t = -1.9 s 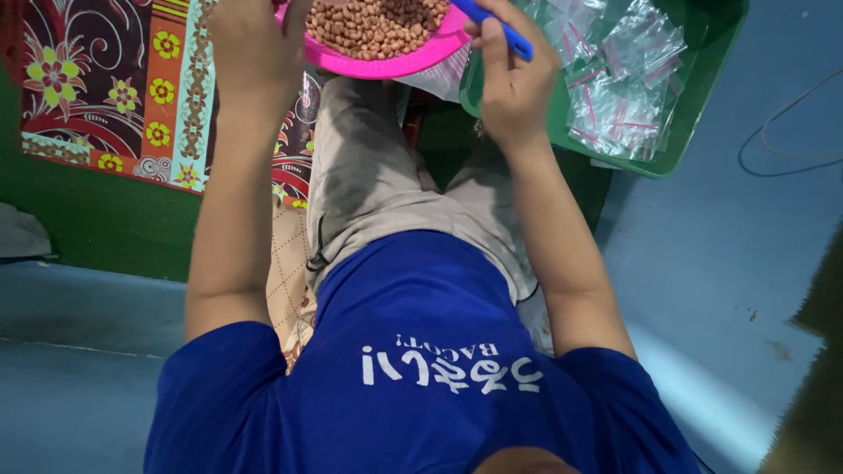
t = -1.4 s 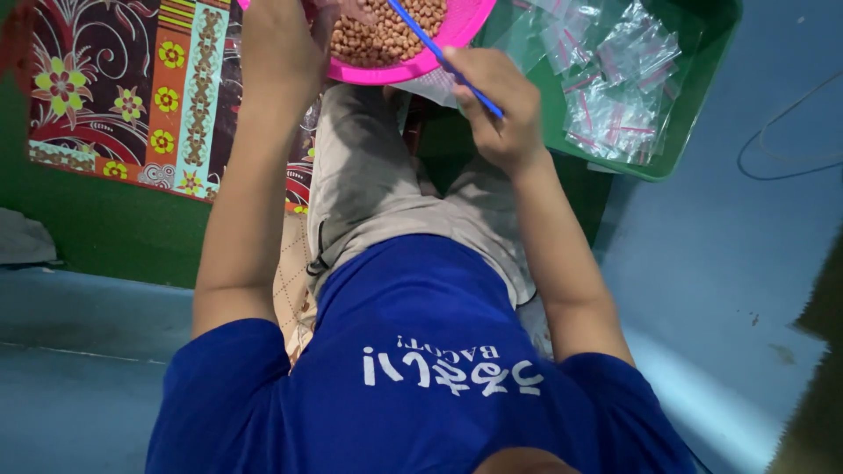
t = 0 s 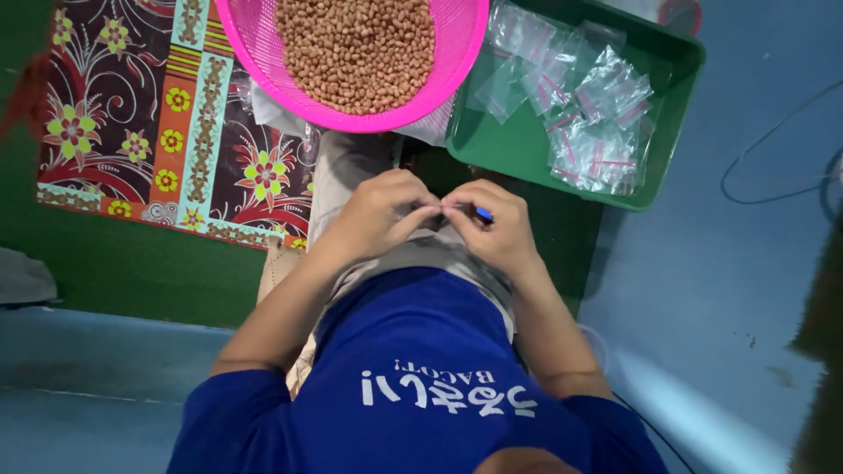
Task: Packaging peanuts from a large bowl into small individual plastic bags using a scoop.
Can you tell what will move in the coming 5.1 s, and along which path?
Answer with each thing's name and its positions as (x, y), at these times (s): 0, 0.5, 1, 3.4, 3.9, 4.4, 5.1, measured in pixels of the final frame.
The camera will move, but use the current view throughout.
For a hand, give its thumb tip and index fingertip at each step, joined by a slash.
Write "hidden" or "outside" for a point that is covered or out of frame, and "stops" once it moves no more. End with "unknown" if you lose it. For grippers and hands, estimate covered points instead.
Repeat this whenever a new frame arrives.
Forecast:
blue plastic scoop: (483, 215) (548, 210) hidden (606, 191) (612, 176) (606, 164) (610, 174)
small clear zip bag: (440, 211) (482, 197) hidden hidden hidden hidden hidden
left hand: (438, 207)/(435, 207) (447, 217)/(439, 193) (441, 251)/(444, 242) unknown
right hand: (443, 210)/(443, 206) (510, 186)/(518, 185) (708, 63)/(739, 54) (559, 149)/(572, 147) (576, 142)/(574, 130) (558, 127)/(567, 124) (560, 131)/(567, 131)

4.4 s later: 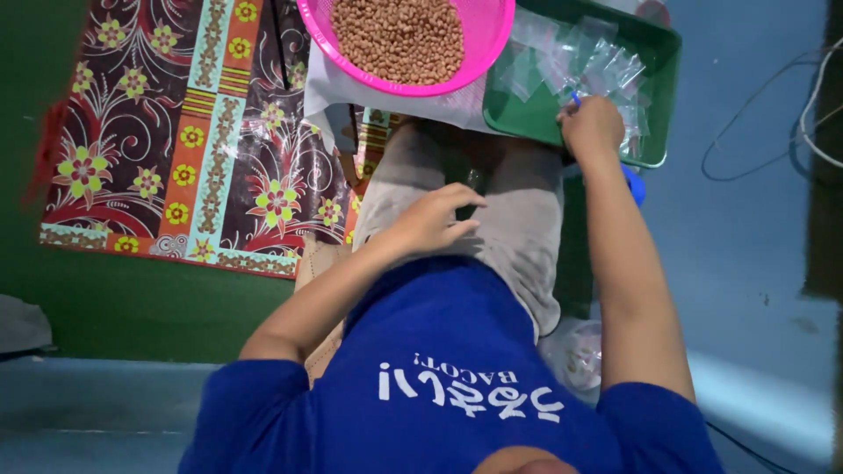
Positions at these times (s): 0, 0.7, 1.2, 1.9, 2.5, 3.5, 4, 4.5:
blue plastic scoop: (613, 154) (618, 162) (602, 157) (542, 217) (522, 209) (532, 218) (597, 101) (445, 86)
small clear zip bag: hidden hidden (565, 150) (490, 203) (483, 204) (474, 204) (380, 103) (349, 70)
left hand: (474, 226)/(483, 204) (429, 240)/(435, 228) (481, 218)/(489, 193) (478, 215)/(475, 197) (466, 213)/(465, 208) (452, 219)/(461, 216) (356, 124)/(375, 119) (327, 78)/(329, 59)
right hand: (564, 121)/(572, 118) (567, 124)/(574, 124) (571, 153)/(575, 145) (505, 207)/(506, 201) (466, 215)/(486, 206) (480, 216)/(488, 218) (718, 121)/(658, 96) (446, 106)/(447, 82)

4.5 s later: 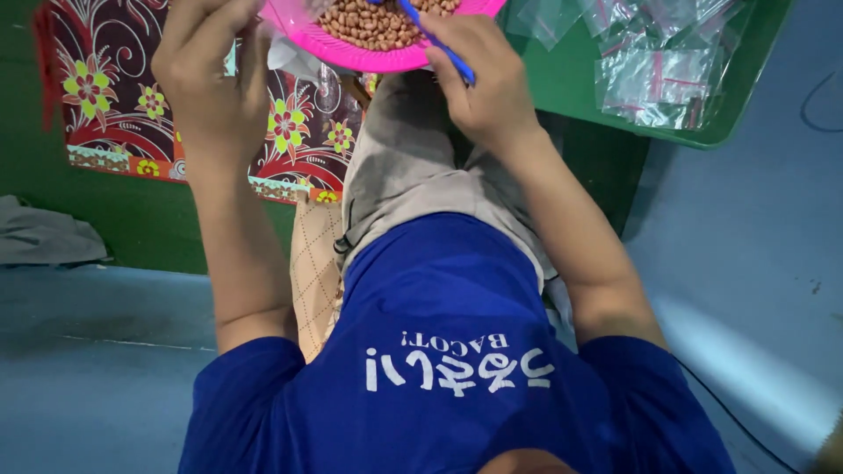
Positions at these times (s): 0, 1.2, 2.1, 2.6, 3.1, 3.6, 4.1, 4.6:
blue plastic scoop: (424, 26) (487, 3) (466, 38) (518, 163) (517, 162) (602, 144) (608, 114) (612, 92)
small clear zip bag: (292, 13) outside outside (460, 164) (464, 164) (631, 74) hidden hidden
left hand: (267, 24)/(260, 0) (314, 9)/outside (332, 10)/outside (455, 150)/(454, 149) (457, 152)/(460, 149) (462, 159)/(460, 124) (468, 214)/(473, 194) (464, 219)/(469, 203)
right hand: (427, 54)/(426, 21) (499, 25)/outside (548, 132)/(525, 95) (470, 149)/(469, 145) (471, 153)/(474, 149) (657, 71)/(660, 73) outside (514, 63)/(521, 8)

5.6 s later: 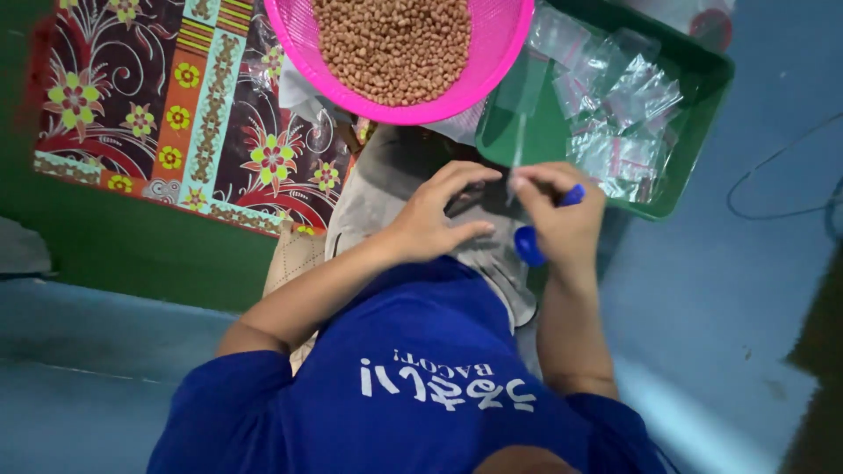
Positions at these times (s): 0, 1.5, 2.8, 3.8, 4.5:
blue plastic scoop: (551, 217) (500, 216) (518, 80) (420, 77) (452, 74)
small clear zip bag: (516, 155) (459, 195) (321, 71) (314, 74) (320, 65)
left hand: (491, 227)/(497, 175) (460, 210)/(459, 206) (289, 92)/(286, 80) (289, 95)/(278, 76) (314, 83)/(297, 50)
right hand: (514, 186)/(520, 177) (464, 207)/(463, 200) (597, 107)/(567, 88) (453, 111)/(447, 91) (509, 109)/(491, 88)

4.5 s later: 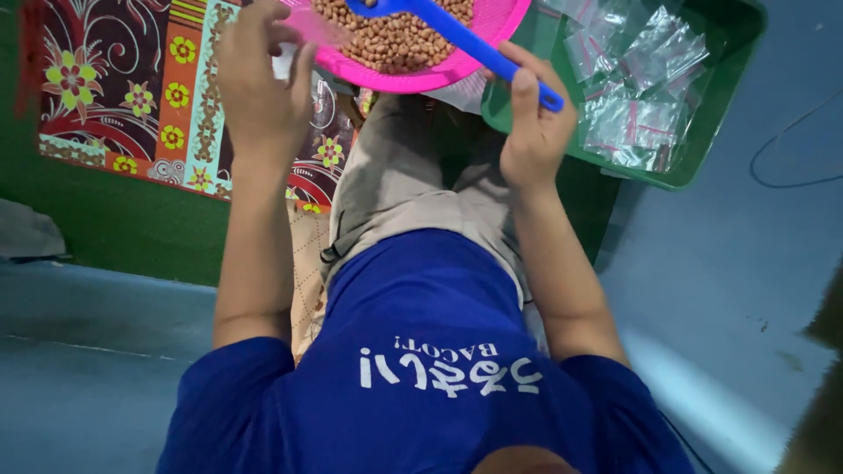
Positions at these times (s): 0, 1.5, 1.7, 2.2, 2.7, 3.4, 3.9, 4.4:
blue plastic scoop: (458, 36) (521, 195) (515, 196) (545, 177) (596, 174) (648, 172) (640, 161) (639, 157)
small clear zip bag: (314, 26) (461, 185) (464, 190) (485, 191) hidden hidden hidden hidden
left hand: (308, 47)/(287, 9) (453, 180)/(466, 162) (460, 182)/(462, 179) (465, 184)/(465, 177) (460, 202)/(464, 192) (475, 209)/(477, 205) (464, 211)/(468, 208) (464, 211)/(467, 206)
right hand: (521, 75)/(501, 51) (472, 184)/(474, 180) (469, 186)/(470, 184) (499, 183)/(501, 184) outside (578, 125)/(595, 109) (563, 110)/(588, 88) (588, 112)/(595, 103)

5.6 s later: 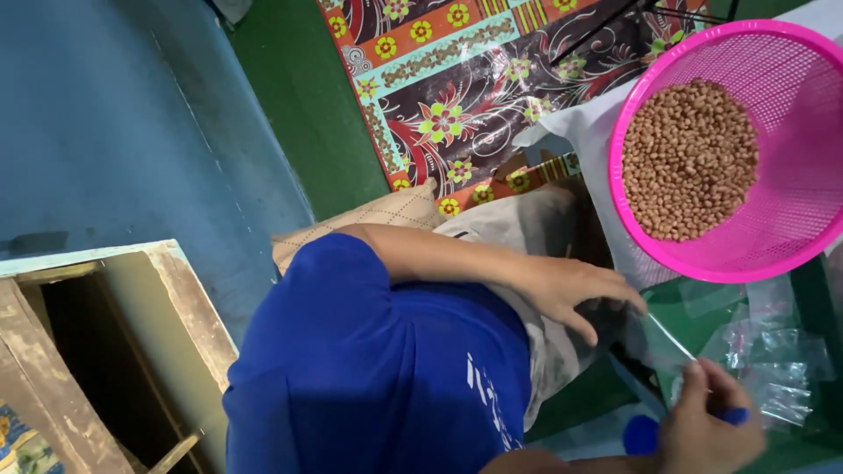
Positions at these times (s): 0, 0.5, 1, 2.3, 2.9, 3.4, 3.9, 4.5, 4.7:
blue plastic scoop: (685, 425) (632, 387) (650, 365) (633, 338) (615, 363) (618, 376) (805, 389) (766, 212) (754, 209)
small clear zip bag: (663, 342) (622, 334) (611, 316) (621, 306) (603, 301) (598, 312) (706, 168) (725, 115) (724, 116)
left hand: (585, 341)/(640, 308) (620, 319)/(616, 320) (602, 326)/(620, 308) (590, 298)/(595, 295) (593, 296)/(600, 291) (561, 290)/(585, 303) (645, 165)/(673, 157) (701, 108)/(717, 99) (699, 110)/(719, 98)
right hand: (694, 372)/(704, 366) (604, 343)/(626, 344) (616, 325)/(624, 326) (598, 308)/(616, 314) (596, 309)/(595, 316) (593, 320)/(594, 332) outside (745, 227)/(775, 213) (738, 236)/(759, 221)

